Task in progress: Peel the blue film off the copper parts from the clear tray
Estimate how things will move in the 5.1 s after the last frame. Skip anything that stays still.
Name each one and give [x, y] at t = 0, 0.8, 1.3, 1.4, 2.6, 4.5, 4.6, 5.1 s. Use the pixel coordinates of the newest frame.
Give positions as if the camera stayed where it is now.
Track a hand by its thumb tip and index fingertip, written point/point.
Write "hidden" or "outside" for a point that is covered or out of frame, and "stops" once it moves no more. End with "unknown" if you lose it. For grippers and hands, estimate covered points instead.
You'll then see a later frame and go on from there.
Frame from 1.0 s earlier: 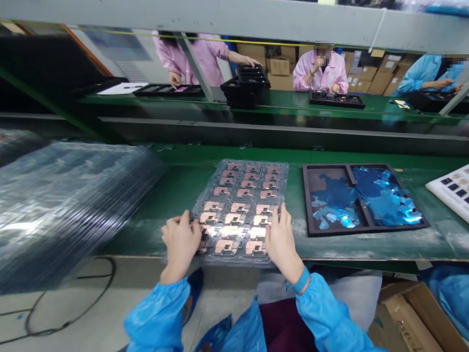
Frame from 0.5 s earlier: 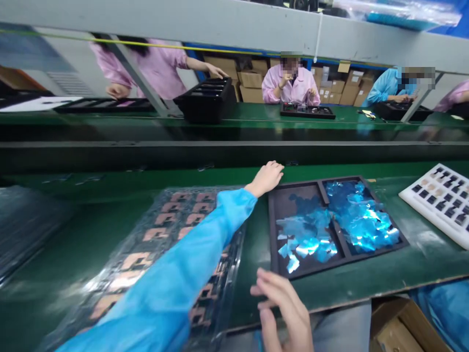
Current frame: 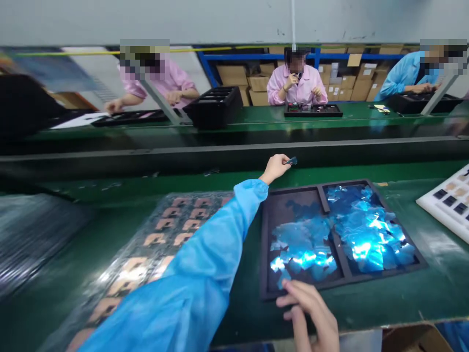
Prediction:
black two-compartment tray: [337, 235] [337, 235] [337, 235] [330, 231] [308, 250] stops
small copper part: [292, 161] [248, 338] [230, 341] [222, 344] [237, 342] [187, 235] [212, 215] [224, 205]
left hand: [292, 167]/[292, 165] [251, 346]/[258, 324] outside/[239, 332] outside/[228, 334] [244, 342]/[247, 325] [199, 231]/[208, 224] [216, 209]/[222, 206] [228, 204]/[234, 203]
right hand: [301, 303]/[288, 284] [268, 318]/[262, 336] [281, 310]/[279, 289] [283, 307]/[279, 287] [262, 322]/[253, 332] [336, 277]/[347, 251] [324, 287]/[330, 262] [304, 300]/[296, 284]

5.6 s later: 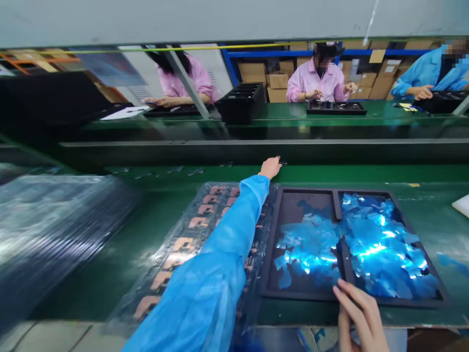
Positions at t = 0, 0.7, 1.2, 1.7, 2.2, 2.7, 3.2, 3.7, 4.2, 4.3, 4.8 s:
small copper part: [282, 162] [349, 345] outside outside outside outside outside [307, 345] [307, 343] [308, 342] [309, 337]
blue film piece: hidden hidden hidden hidden [314, 331] [308, 328] [410, 257] hidden hidden hidden hidden
left hand: [288, 162]/[284, 156] [313, 310]/[311, 303] [313, 325]/[311, 314] [314, 327]/[312, 311] [311, 325]/[307, 299] [301, 305]/[300, 289] [292, 300]/[283, 273] [303, 305]/[283, 287] [307, 308]/[287, 295] [308, 310]/[286, 296] [308, 311]/[290, 301]
right hand: [346, 305]/[333, 290] [318, 296]/[316, 293] [322, 315]/[315, 311] [328, 315]/[321, 300] [325, 325]/[315, 323] outside [404, 259]/[403, 248] [303, 319]/[307, 310] [316, 313]/[313, 311] [309, 314]/[313, 311] [312, 310]/[314, 316]

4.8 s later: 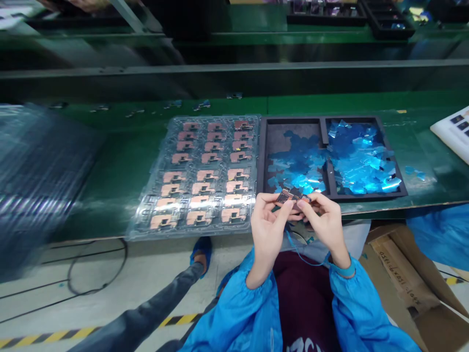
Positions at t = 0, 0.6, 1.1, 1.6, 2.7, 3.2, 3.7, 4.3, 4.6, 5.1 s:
small copper part: [292, 198] [212, 189] [241, 131] [242, 138] hidden [243, 134] stops
small copper part: [234, 96] [234, 96] [234, 96] [234, 96] [249, 76] [241, 57] [239, 184] [244, 185] [250, 184] [235, 183]
left hand: [293, 200]/[279, 200] [212, 184]/[214, 173] [240, 126]/[243, 129] [241, 146]/[249, 144] [262, 93]/[261, 86] [276, 137]/[277, 137] [287, 196]/[289, 193] [283, 201]/[280, 185] [277, 200]/[279, 189] [269, 191]/[273, 186]
right hand: [297, 201]/[300, 209] [330, 195]/[313, 195] [321, 198]/[308, 199] [319, 195]/[307, 197] [319, 199]/[307, 200] [301, 167]/[300, 154] [295, 183]/[294, 189] [288, 190]/[281, 180] [290, 193]/[282, 193] [288, 217]/[278, 216]

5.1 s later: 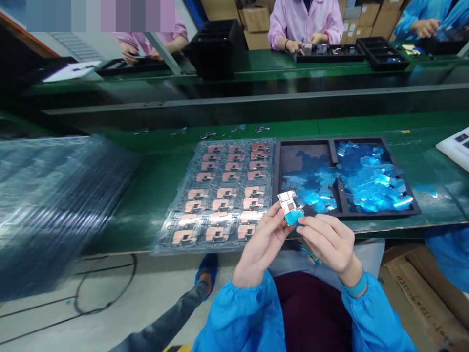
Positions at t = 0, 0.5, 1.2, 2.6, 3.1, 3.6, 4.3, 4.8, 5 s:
small copper part: [290, 205] [282, 197] [296, 205] [261, 165] hidden hidden [259, 163] stops
small copper part: [262, 128] [262, 128] [262, 128] [262, 128] [262, 128] [299, 116] [317, 204] [314, 212] [315, 213]
left hand: [288, 208]/[289, 203] [281, 199]/[278, 192] [293, 201]/[286, 195] [263, 171]/[266, 169] [282, 131]/[282, 128] [295, 125]/[292, 124] [308, 216]/[305, 214] [307, 220]/[304, 212] [312, 224]/[307, 211]
right hand: [306, 233]/[296, 232] [346, 215]/[344, 212] [301, 210]/[306, 199] [348, 225]/[337, 224] [367, 215]/[365, 205] [356, 210]/[352, 202] [319, 205]/[312, 210] [320, 212]/[314, 203] [319, 213]/[312, 209]

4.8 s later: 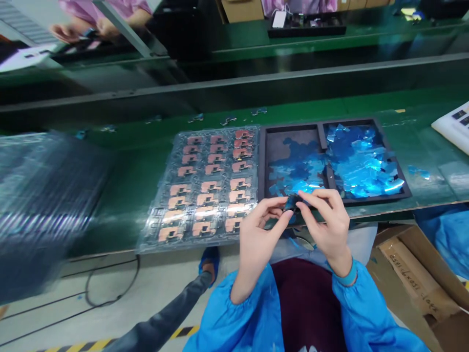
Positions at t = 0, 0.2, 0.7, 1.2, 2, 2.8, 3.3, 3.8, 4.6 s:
small copper part: [292, 203] [293, 204] [293, 204] [277, 194] [274, 195] [242, 163] stops
small copper part: [259, 111] [259, 111] [259, 111] [259, 111] [259, 111] [259, 111] [259, 111] [313, 156] [305, 191]
blue film piece: hidden hidden [295, 216] [315, 227] hidden hidden hidden hidden hidden
left hand: [292, 211]/[287, 203] [296, 214]/[291, 202] [290, 208]/[288, 199] [273, 192]/[273, 188] [273, 199]/[272, 194] [240, 161]/[241, 162] unknown
right hand: [303, 202]/[297, 193] [302, 203]/[294, 200] [303, 220]/[291, 219] [324, 229]/[317, 232] [276, 196]/[277, 202] [298, 191]/[291, 182] [310, 194]/[301, 188] [316, 170]/[318, 159] [319, 184]/[306, 187]

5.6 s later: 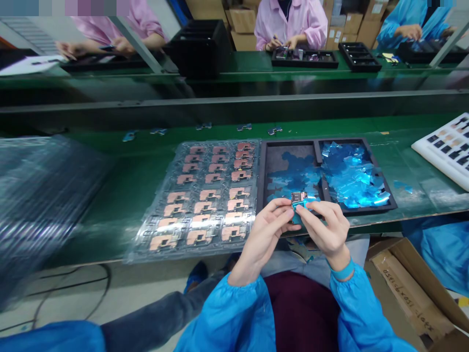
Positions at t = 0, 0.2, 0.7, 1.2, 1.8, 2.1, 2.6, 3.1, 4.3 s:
small copper part: [299, 200] [295, 203] [272, 191] [239, 191] [239, 194] [240, 192] [243, 190] [247, 186] hidden
small copper part: [275, 130] [275, 130] [275, 130] [275, 130] [275, 130] [275, 130] [295, 117] [314, 175] [265, 203]
blue film piece: [298, 212] [298, 211] [320, 208] hidden hidden hidden hidden hidden hidden
left hand: [295, 211]/[290, 205] [292, 208]/[286, 204] [270, 192]/[266, 188] [232, 190]/[237, 186] [237, 193]/[243, 194] [249, 174]/[254, 169] [296, 129]/[297, 125] [300, 196]/[297, 193] [282, 217]/[281, 206]
right hand: [305, 215]/[292, 211] [303, 220]/[293, 218] [323, 207]/[319, 207] [303, 183]/[302, 167] [304, 191]/[302, 176] [309, 195]/[304, 179] [319, 201]/[312, 187] [305, 191]/[305, 193] [293, 207]/[281, 203]

